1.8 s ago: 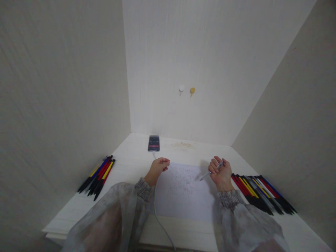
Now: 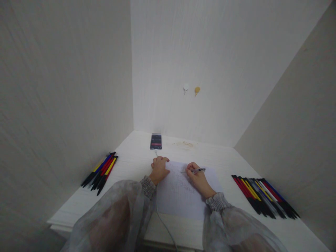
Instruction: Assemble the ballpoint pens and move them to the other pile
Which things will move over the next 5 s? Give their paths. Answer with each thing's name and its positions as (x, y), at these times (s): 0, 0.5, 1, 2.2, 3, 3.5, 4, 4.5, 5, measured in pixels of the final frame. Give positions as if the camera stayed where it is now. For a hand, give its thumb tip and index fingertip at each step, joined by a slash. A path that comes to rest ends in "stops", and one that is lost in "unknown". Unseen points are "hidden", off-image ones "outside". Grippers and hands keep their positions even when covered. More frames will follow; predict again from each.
gray ballpoint pen: (195, 171) (195, 171) hidden (218, 165) (254, 177) hidden hidden hidden hidden
left hand: (168, 172)/(169, 161) (168, 172)/(169, 161) (168, 172)/(168, 161) (168, 171)/(168, 161) (167, 170)/(167, 161) (167, 170)/(167, 161) (168, 171)/(168, 161) (169, 169)/(167, 161) (131, 161)/(129, 157)

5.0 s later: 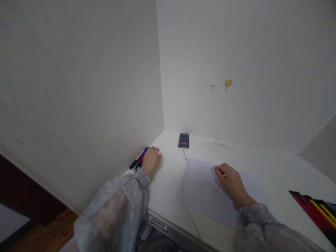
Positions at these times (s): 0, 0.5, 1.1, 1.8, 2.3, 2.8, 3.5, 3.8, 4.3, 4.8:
red pen barrel: hidden (150, 157) (156, 150) (214, 162) (209, 165) (208, 162) (211, 165) (212, 165) (212, 167) (232, 170)
black pen grip tip: hidden hidden hidden (201, 153) (200, 157) (197, 156) (197, 157) stops
left hand: (162, 156)/(160, 152) (149, 157)/(148, 156) (155, 153)/(154, 154) (202, 157)/(199, 149) (197, 153)/(199, 154) (194, 153)/(195, 154) (195, 153)/(195, 155) stops
right hand: (216, 169)/(215, 171) (213, 171)/(212, 173) (213, 171)/(212, 174) (219, 163)/(218, 169) (215, 166)/(216, 174) (218, 163)/(213, 168) (218, 163)/(215, 167) (218, 165)/(218, 166) (218, 165)/(218, 168) (237, 168)/(237, 166)

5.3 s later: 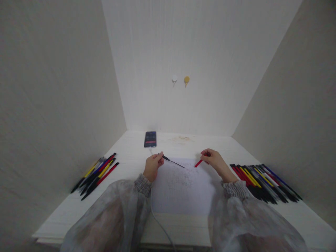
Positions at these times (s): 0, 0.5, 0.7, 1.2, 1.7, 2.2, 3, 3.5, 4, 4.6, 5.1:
red pen barrel: (200, 162) (200, 166) (200, 164) (201, 161) (207, 172) (204, 168) (204, 168) hidden hidden (211, 177) (214, 176)
black pen grip tip: (165, 157) (160, 156) (165, 167) (162, 174) (162, 174) hidden hidden hidden hidden (162, 172) (163, 174)
thin ink refill: (177, 164) (176, 166) (176, 166) (176, 166) (176, 166) (176, 166) (188, 174) stops
left hand: (164, 153)/(164, 156) (161, 150)/(159, 157) (168, 159)/(162, 165) (168, 165)/(160, 168) (167, 164)/(160, 168) (169, 165)/(170, 162) (174, 172)/(174, 174) (172, 173)/(178, 179) (168, 161)/(169, 160) (164, 167)/(162, 165) (166, 167)/(162, 168)
right hand: (201, 157)/(201, 155) (200, 158)/(202, 159) (201, 157)/(202, 158) (203, 161)/(208, 163) (203, 165)/(205, 167) (185, 169)/(185, 169) (194, 182)/(194, 184) (189, 163)/(188, 162) (195, 170)/(194, 171) (208, 173)/(209, 176) (210, 171)/(214, 175)

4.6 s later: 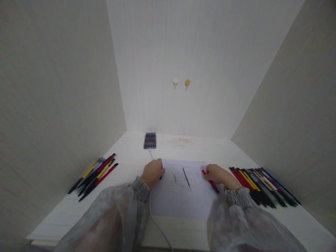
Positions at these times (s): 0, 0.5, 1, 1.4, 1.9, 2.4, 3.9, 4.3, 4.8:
thin ink refill: (186, 177) (186, 177) (186, 177) (186, 177) (186, 177) (184, 174) (176, 170) (178, 169) (179, 164)
small metal spring: (175, 178) (175, 178) (175, 178) (175, 178) (175, 178) (176, 179) (173, 163) (176, 163) (177, 157)
left hand: (163, 168)/(161, 167) (165, 169)/(162, 170) (154, 149)/(151, 154) (151, 150)/(150, 156) (170, 161)/(165, 163) (178, 179)/(174, 177) (173, 157)/(169, 151) (177, 161)/(173, 152) (169, 172)/(162, 171)
right hand: (207, 176)/(208, 178) (209, 174)/(213, 178) (227, 148)/(222, 151) (222, 150)/(218, 152) (205, 153)/(204, 158) (188, 179)/(188, 178) (178, 176)/(179, 176) (178, 172)/(179, 174) (180, 169)/(180, 172)

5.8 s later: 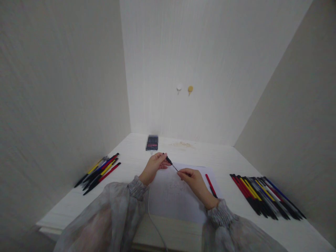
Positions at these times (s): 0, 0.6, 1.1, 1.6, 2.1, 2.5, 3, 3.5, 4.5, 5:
red pen barrel: (211, 185) (211, 185) (211, 185) (211, 185) (211, 185) (212, 188) (197, 178) (186, 180) (190, 164) (190, 166)
black pen grip tip: (169, 160) (175, 173) (175, 167) (172, 166) (171, 169) (169, 167) (169, 166) (170, 166) (169, 164) (169, 164)
thin ink refill: (176, 169) (178, 165) (181, 162) (175, 158) (173, 160) (170, 158) (170, 157) (173, 157) (176, 161) (176, 163)
left hand: (168, 154)/(167, 158) (178, 178)/(178, 174) (179, 172)/(178, 169) (178, 170)/(176, 169) (180, 170)/(179, 173) (177, 167)/(176, 170) (177, 166)/(175, 169) (179, 168)/(177, 171) (174, 164)/(173, 166) (174, 165)/(172, 167)
right hand: (179, 173)/(178, 175) (181, 172)/(184, 167) (193, 171)/(194, 174) (192, 179)/(191, 180) (181, 171)/(181, 172) (203, 171)/(206, 172) (196, 175)/(196, 176) (185, 177)/(184, 179) (190, 165)/(189, 165) (190, 166)/(188, 165)

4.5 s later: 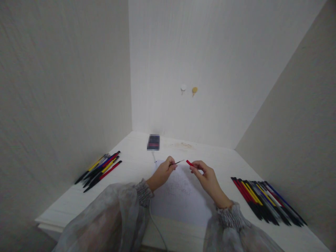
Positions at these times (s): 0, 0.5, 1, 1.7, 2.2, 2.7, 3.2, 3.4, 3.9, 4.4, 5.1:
red pen barrel: (193, 166) (193, 168) (188, 172) (182, 177) (183, 171) (183, 170) (183, 171) (184, 170) (182, 172) (184, 172) (185, 168)
black pen grip tip: (172, 165) (171, 165) (173, 169) (176, 174) (173, 168) (172, 168) (171, 167) (171, 167) (172, 169) (172, 168) (172, 159)
thin ink refill: (178, 162) (177, 165) (177, 170) hidden hidden hidden hidden hidden hidden hidden hidden
left hand: (176, 165)/(175, 167) (175, 166)/(174, 168) (176, 170)/(174, 170) (178, 176)/(179, 175) (175, 170)/(176, 169) (174, 171)/(176, 163) (173, 170)/(175, 163) (173, 170)/(175, 163) (173, 171)/(175, 163) (174, 173)/(176, 164) (175, 165)/(169, 154)
right hand: (192, 167)/(191, 167) (192, 168)/(189, 167) (187, 173)/(185, 172) (185, 175)/(181, 180) (188, 174)/(186, 171) (188, 171)/(189, 174) (191, 168)/(188, 168) (188, 171)/(188, 167) (188, 171)/(186, 172) (187, 175)/(185, 171) (190, 168)/(189, 175)

